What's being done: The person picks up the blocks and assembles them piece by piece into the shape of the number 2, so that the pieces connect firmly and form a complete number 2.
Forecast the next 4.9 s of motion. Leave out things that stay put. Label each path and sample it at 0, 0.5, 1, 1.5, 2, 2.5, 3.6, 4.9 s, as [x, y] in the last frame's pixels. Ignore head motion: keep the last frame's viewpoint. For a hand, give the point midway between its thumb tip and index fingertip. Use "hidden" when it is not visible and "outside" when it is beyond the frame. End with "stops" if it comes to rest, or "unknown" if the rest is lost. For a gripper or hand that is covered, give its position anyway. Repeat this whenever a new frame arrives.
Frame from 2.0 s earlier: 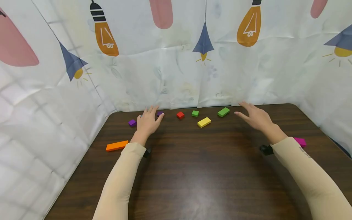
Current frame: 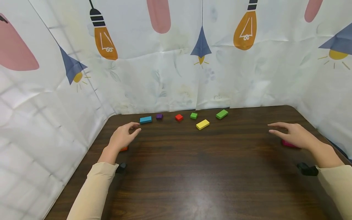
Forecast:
long orange block: [123, 149] [123, 149] [123, 149] [123, 149] [120, 147] [120, 147] [123, 146] [135, 147]
long magenta block: [290, 144] [290, 144] [290, 144] [290, 144] [291, 141] [290, 141] [286, 140] [270, 142]
left hand: [133, 128] [127, 133] [124, 138] [120, 145] [116, 149] [115, 150] [119, 149] [132, 148]
right hand: [267, 129] [277, 134] [281, 138] [284, 142] [286, 143] [286, 143] [279, 140] [261, 143]

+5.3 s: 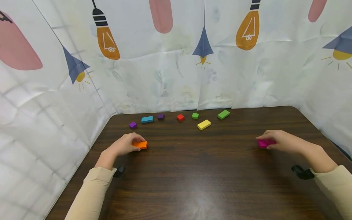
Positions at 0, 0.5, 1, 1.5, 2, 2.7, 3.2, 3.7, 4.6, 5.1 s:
long orange block: [139, 145] [144, 147] [149, 148] [155, 151] [160, 154] [165, 158] [170, 160] [175, 164] [182, 166] [185, 166]
long magenta block: [267, 144] [258, 145] [254, 147] [249, 149] [245, 153] [239, 156] [236, 159] [233, 163] [228, 166] [225, 167]
left hand: [136, 147] [141, 148] [147, 151] [153, 154] [157, 157] [162, 161] [168, 163] [173, 167] [179, 169] [183, 169]
right hand: [258, 145] [249, 147] [244, 149] [240, 152] [236, 155] [230, 159] [227, 162] [223, 166] [219, 170] [216, 171]

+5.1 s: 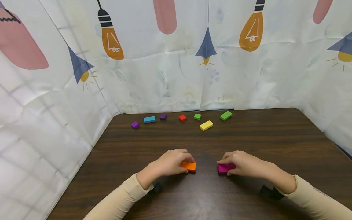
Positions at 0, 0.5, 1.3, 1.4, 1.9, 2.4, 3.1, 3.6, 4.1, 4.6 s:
long orange block: [187, 166] [191, 168] [196, 171] [196, 171] [197, 171] [196, 171] [194, 170] [195, 171] stops
long magenta block: [227, 168] [225, 170] [223, 171] [223, 171] [222, 172] [223, 171] [223, 172] [221, 172] stops
left hand: [185, 170] [189, 172] [194, 174] [194, 175] [195, 175] [193, 175] [185, 173] [187, 174] stops

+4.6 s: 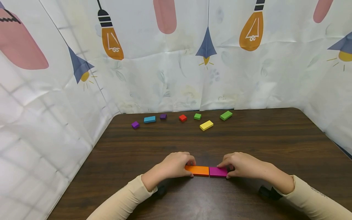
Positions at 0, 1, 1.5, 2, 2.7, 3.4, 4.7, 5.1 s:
right hand: [217, 176] [210, 176] [204, 176] [208, 176] [211, 176] [217, 176] [218, 173] [218, 173]

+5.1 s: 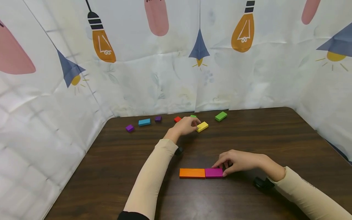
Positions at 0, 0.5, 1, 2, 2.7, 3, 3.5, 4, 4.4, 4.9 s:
yellow block: [202, 126] [202, 126] [202, 126] [201, 130] [199, 130] [197, 131] [193, 132] [191, 135] [190, 137] [189, 139]
left hand: [194, 126] [196, 125] [198, 128] [197, 130] [195, 131] [194, 131] [189, 132] [187, 136] [186, 138] [185, 140]

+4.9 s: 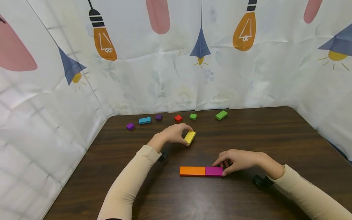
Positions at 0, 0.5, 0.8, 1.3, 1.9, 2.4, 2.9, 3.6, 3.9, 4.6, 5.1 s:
yellow block: [190, 137] [190, 141] [191, 143] [191, 146] [191, 150] [190, 153] stops
left hand: [185, 138] [186, 141] [187, 143] [188, 147] [187, 151] [187, 154] [186, 156] [186, 158] [186, 158] [186, 154] [187, 155]

